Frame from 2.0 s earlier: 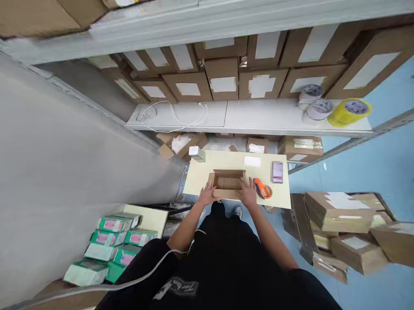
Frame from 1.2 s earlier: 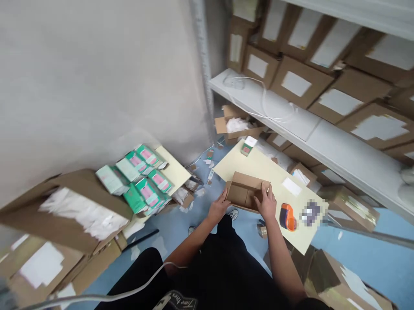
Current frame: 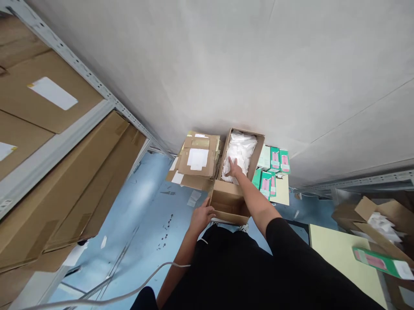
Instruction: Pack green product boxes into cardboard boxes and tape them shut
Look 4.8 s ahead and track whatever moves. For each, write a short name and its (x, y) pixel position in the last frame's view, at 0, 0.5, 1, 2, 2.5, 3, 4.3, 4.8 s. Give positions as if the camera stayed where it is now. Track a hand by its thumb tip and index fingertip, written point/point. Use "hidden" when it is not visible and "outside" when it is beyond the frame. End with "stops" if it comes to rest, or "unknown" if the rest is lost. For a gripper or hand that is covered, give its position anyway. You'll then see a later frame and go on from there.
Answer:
small brown cardboard box: (230, 205) (233, 202) (229, 209) (327, 247) outside (376, 301) stops
green product box: (382, 263) (382, 263) (382, 263) (382, 263) (382, 263) (382, 263) (371, 300) (373, 300)
bunch of white padding: hidden (237, 162) (232, 171) (325, 255) (378, 305) (372, 292) hidden hidden
left hand: (212, 214)/(214, 212) (215, 212)/(216, 211) (211, 218)/(212, 217) (305, 253)/(304, 250) (355, 282)/(356, 285) (369, 266)/(375, 267) (365, 285)/(369, 277) (349, 278)/(348, 275)
right hand: (226, 175)/(228, 158) (236, 164)/(235, 160) (232, 178)/(229, 174) (348, 281)/(353, 266) outside outside unknown

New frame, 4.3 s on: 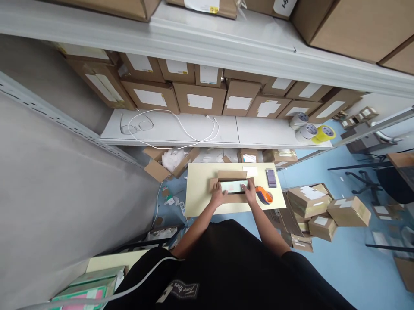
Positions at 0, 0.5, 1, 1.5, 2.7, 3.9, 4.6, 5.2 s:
small brown cardboard box: (233, 187) (233, 185) (238, 200) (223, 263) outside (214, 295) (245, 200) (234, 189)
green product box: (234, 186) (233, 187) (237, 202) (227, 264) outside outside (247, 205) (234, 191)
bunch of white padding: hidden hidden hidden hidden outside (210, 296) (241, 200) (232, 187)
left hand: (226, 191)/(221, 181) (226, 197)/(224, 195) (232, 218)/(232, 216) (231, 289)/(229, 285) outside outside (236, 213)/(236, 213) (219, 197)/(212, 187)

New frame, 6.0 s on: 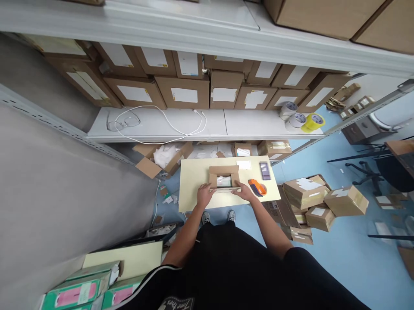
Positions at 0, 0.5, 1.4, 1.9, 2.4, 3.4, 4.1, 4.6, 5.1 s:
small brown cardboard box: (224, 179) (225, 180) (241, 180) stops
orange and blue tape dispenser: (257, 188) (257, 188) (261, 182) (251, 177) (255, 183) (257, 183) (255, 182) (251, 182) (250, 182)
left hand: (215, 189)/(213, 182) (215, 184)/(213, 169) (233, 183)/(231, 177) (234, 183)/(231, 177) unknown
right hand: (232, 190)/(234, 181) (240, 184)/(243, 182) (260, 186)/(261, 184) (253, 183)/(250, 180) (256, 189)/(254, 186) (258, 188)/(258, 184) (257, 179)/(260, 181) (251, 180)/(257, 182) (250, 179)/(255, 180)

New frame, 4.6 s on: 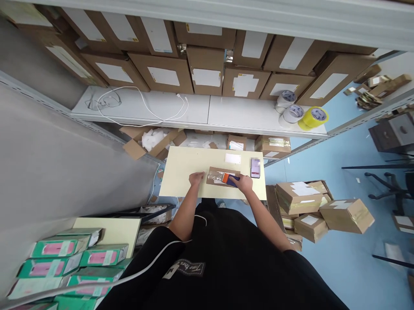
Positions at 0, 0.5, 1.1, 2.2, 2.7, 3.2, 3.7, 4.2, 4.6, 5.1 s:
small brown cardboard box: (222, 177) (222, 177) (224, 176) (199, 171) (209, 172) (195, 167) (198, 170) (213, 175) (202, 171) (185, 169)
orange and blue tape dispenser: (230, 179) (229, 178) (235, 177) (200, 168) (224, 174) (205, 169) (193, 169) (237, 182) (215, 172) (175, 163)
left hand: (204, 172)/(203, 176) (206, 175)/(202, 175) (211, 170)/(211, 174) (193, 161)/(197, 165) (204, 164)/(205, 168) (184, 157)/(187, 161) (190, 163)/(192, 165) (204, 168)/(204, 170) (192, 163)/(192, 165) (177, 157)/(186, 159)
right hand: (230, 177)/(237, 179) (229, 175)/(236, 178) (235, 174)/(242, 176) (203, 164)/(211, 169) (225, 171)/(231, 174) (209, 167)/(215, 173) (196, 168)/(202, 169) (237, 181)/(244, 183) (219, 172)/(225, 175) (180, 161)/(190, 162)

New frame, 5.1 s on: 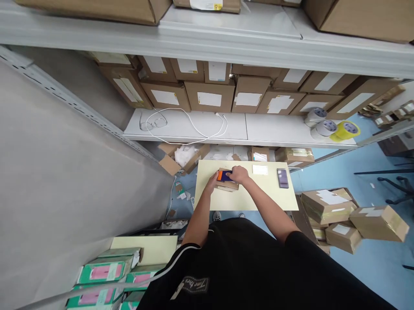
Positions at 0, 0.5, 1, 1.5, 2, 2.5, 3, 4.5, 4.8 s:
small brown cardboard box: (227, 181) (230, 180) (231, 180) (230, 180) (228, 178) (230, 180) (239, 175) stops
orange and blue tape dispenser: (225, 176) (239, 177) (259, 185) (249, 185) (268, 188) stops
left hand: (218, 169)/(222, 170) (222, 172)/(221, 171) (222, 173)/(221, 172) (221, 173)/(221, 172) (220, 172)/(220, 172) (221, 174)/(221, 173) (230, 181)/(229, 174) (244, 186)/(234, 174) (244, 185)/(234, 174)
right hand: (226, 173)/(233, 174) (240, 177)/(247, 178) (261, 183)/(268, 183) (251, 184)/(256, 184) (268, 195)/(267, 194) (241, 184)/(241, 180) (254, 190)/(257, 181) (260, 170)/(266, 167) (266, 172)/(267, 170)

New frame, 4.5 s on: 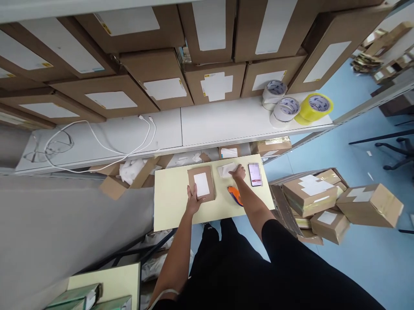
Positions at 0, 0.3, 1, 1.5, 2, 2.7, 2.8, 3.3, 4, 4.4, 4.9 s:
white shipping label: (229, 170) (231, 171) (239, 183) (244, 187) (257, 191) (241, 194) (238, 195) (210, 185) (220, 184) (224, 186) (225, 198)
left hand: (206, 197)/(195, 184) (206, 197)/(194, 184) (204, 195)/(193, 182) (235, 187)/(239, 173) (237, 187)/(233, 187) (235, 197)/(236, 195) (230, 197)/(230, 196) (217, 195)/(214, 189) (227, 194)/(224, 188) (230, 196)/(225, 186) (230, 199)/(227, 192)
right hand: (229, 172)/(237, 166) (235, 173)/(237, 170) (245, 183)/(244, 186) (252, 188)/(252, 190) (265, 193)/(264, 195) (249, 195)/(244, 184) (244, 195)/(239, 183) (224, 202)/(224, 198) (233, 203)/(234, 200) stops

